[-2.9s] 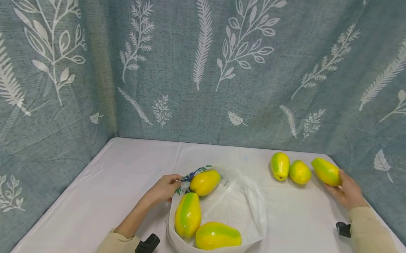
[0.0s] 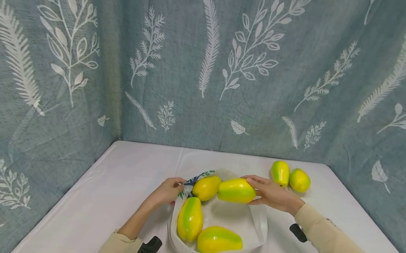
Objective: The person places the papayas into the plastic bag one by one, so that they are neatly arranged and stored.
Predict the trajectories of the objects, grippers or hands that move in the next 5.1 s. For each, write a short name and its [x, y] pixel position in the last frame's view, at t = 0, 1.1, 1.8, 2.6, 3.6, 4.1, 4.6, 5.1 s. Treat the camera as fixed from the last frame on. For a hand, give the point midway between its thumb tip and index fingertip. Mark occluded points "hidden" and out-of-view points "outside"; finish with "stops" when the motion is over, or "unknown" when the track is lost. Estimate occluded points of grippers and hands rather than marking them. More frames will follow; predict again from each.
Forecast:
yellow-green papaya: [237, 190] [219, 205] stops
right hand: [235, 178] [217, 188] [216, 187] [218, 188] [257, 164] [279, 161] [297, 163] [306, 168]

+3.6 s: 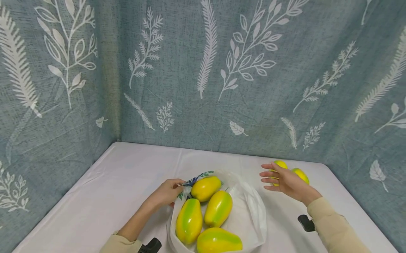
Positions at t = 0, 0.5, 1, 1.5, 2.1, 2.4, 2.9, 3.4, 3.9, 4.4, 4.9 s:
yellow-green papaya: [301, 176] [301, 176] [301, 176] [301, 176] [301, 176] [301, 176] [297, 182] [302, 177] [290, 171] [273, 172] [256, 178]
right hand: [255, 164] [278, 161] [296, 163] [305, 169] [305, 172] [299, 172] [295, 175] [300, 172] [288, 165] [272, 165] [255, 171]

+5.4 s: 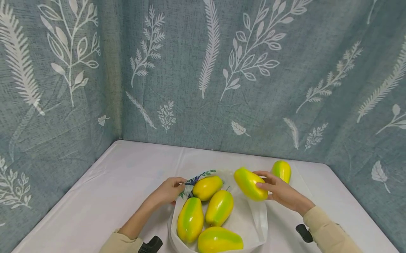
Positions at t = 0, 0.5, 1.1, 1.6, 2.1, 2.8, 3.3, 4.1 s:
yellow-green papaya: [251, 184] [244, 190] [240, 193] [238, 195] stops
right hand: [246, 176] [238, 181] [233, 183] [231, 185] [235, 186] [242, 177] [253, 172] [289, 165]

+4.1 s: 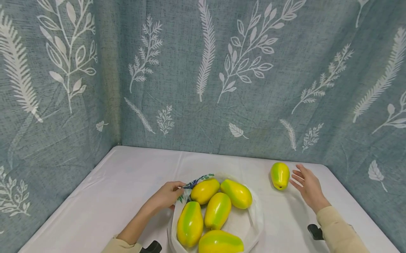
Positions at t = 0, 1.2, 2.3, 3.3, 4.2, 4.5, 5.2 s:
yellow-green papaya: [280, 176] [280, 176] [278, 176] [282, 171] [266, 172] [261, 176] [255, 184]
right hand: [286, 163] [291, 169] [279, 167] [281, 162] [263, 160] [258, 163] [251, 170]

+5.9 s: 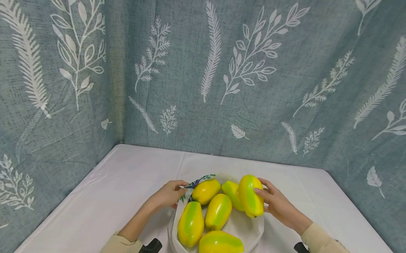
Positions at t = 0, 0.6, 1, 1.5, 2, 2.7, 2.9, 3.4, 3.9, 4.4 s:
yellow-green papaya: [251, 195] [250, 207] [248, 213] [248, 216] [247, 223] [246, 226] stops
right hand: [245, 181] [242, 189] [240, 195] [240, 198] [238, 206] [236, 212] [236, 212] [241, 209] [245, 208] unknown

